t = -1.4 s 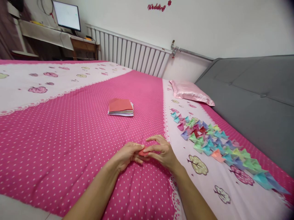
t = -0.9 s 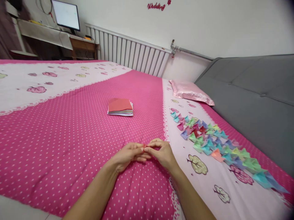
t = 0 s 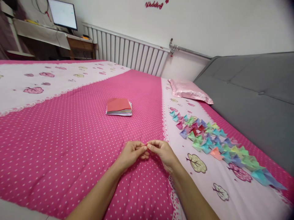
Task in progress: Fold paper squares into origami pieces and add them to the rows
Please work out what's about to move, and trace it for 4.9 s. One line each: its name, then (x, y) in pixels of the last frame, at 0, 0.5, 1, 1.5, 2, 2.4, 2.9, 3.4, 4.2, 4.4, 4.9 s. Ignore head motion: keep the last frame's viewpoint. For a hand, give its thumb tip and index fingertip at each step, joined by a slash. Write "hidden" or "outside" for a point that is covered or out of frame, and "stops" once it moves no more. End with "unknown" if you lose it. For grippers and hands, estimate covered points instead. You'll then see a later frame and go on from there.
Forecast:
red origami piece: (147, 145) (146, 142) (145, 142) (144, 143) (145, 141) (146, 144) (146, 139) (147, 139) (143, 137) (142, 133) (142, 137)
left hand: (150, 147)/(148, 151) (148, 146)/(148, 139) (147, 144)/(152, 143) (144, 146)/(147, 139) (142, 145)/(146, 139) (145, 145)/(147, 141) (146, 144)/(146, 136) (147, 143)/(145, 132) (144, 141)/(141, 138) (142, 140)/(140, 133) (141, 137)/(142, 133)
right hand: (146, 145)/(147, 145) (147, 141)/(147, 140) (147, 141)/(149, 139) (144, 145)/(145, 141) (144, 146)/(146, 140) (149, 145)/(147, 142) (150, 144)/(148, 136) (149, 142)/(148, 139) (150, 147)/(142, 139) (151, 147)/(142, 136) (153, 142)/(152, 134)

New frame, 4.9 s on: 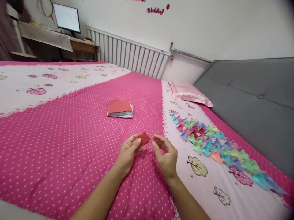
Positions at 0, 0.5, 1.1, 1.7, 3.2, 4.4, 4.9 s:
left hand: (143, 139)/(144, 135) (148, 144)/(147, 137) (148, 145)/(149, 140) (139, 138)/(143, 137) (140, 138)/(143, 136) (141, 138)/(143, 136) (143, 140)/(145, 137)
right hand: (154, 144)/(154, 137) (152, 145)/(149, 137) (151, 145)/(148, 142) (155, 143)/(154, 142) (154, 146)/(147, 141) (153, 147)/(146, 143) (151, 146)/(149, 143)

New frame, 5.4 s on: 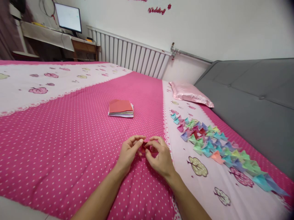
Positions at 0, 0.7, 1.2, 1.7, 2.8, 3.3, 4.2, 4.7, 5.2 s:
red origami piece: (146, 145) (147, 142) (144, 143) (144, 143) (144, 145) (141, 147) (134, 145) (149, 140) (254, 176)
left hand: (144, 141)/(146, 137) (149, 146)/(148, 139) (145, 142)/(146, 141) (145, 144)/(145, 138) (145, 144)/(146, 141) (140, 144)/(143, 138) (112, 132)/(115, 130) (116, 133)/(117, 131) (117, 132)/(117, 131)
right hand: (148, 150)/(145, 147) (151, 145)/(147, 143) (148, 148)/(145, 142) (146, 147)/(143, 144) (144, 151)/(143, 142) (154, 141)/(151, 138) (135, 156)/(135, 146) (153, 150)/(150, 148) (268, 186)/(259, 180)

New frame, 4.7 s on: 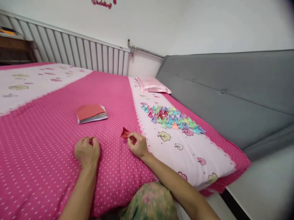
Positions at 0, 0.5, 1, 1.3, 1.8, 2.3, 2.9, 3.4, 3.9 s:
red origami piece: (125, 133) (189, 130) (195, 130) (194, 130) (192, 133) stops
left hand: (93, 138)/(94, 137) (94, 136)/(94, 136) (94, 137)/(94, 141) (94, 137)/(94, 140) (92, 139)/(94, 140) (91, 142)/(94, 140) stops
right hand: (129, 139)/(127, 138) (194, 132)/(191, 131) (198, 130)/(199, 129) (197, 131)/(197, 129) (188, 130)/(189, 123) (167, 166)/(166, 154) (171, 172)/(170, 159) stops

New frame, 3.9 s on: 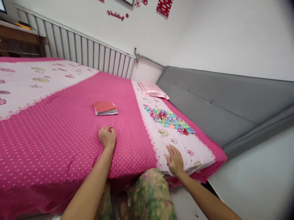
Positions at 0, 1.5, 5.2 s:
red paper square: (105, 106) (100, 107) (139, 123)
left hand: (111, 129)/(113, 127) (113, 106)/(111, 101) (134, 119)/(130, 114)
right hand: (168, 155)/(167, 146) (155, 118)/(154, 118) unknown

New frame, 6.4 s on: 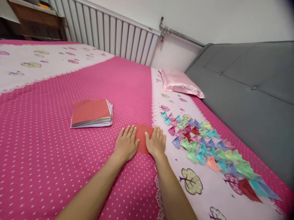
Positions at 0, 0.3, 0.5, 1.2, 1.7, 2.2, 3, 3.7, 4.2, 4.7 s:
red paper square: (143, 138) (143, 138) (147, 139) (147, 140) (147, 135) (141, 134) (142, 135) (144, 131) (144, 133) (145, 134)
left hand: (138, 139)/(137, 129) (133, 136)/(131, 127) (132, 138)/(132, 128) (133, 132)/(133, 127) (133, 127)/(131, 124) (136, 131)/(139, 128) (137, 134)/(140, 133) (138, 134)/(137, 131) (138, 132)/(137, 129) (136, 130)/(128, 124)
right hand: (147, 132)/(157, 127) (150, 130)/(155, 119) (133, 137)/(132, 126) (158, 132)/(166, 127) (157, 132)/(159, 122) (157, 127)/(161, 113) (152, 138)/(150, 126) (153, 135)/(153, 126) (153, 134)/(152, 128) (155, 131)/(154, 129)

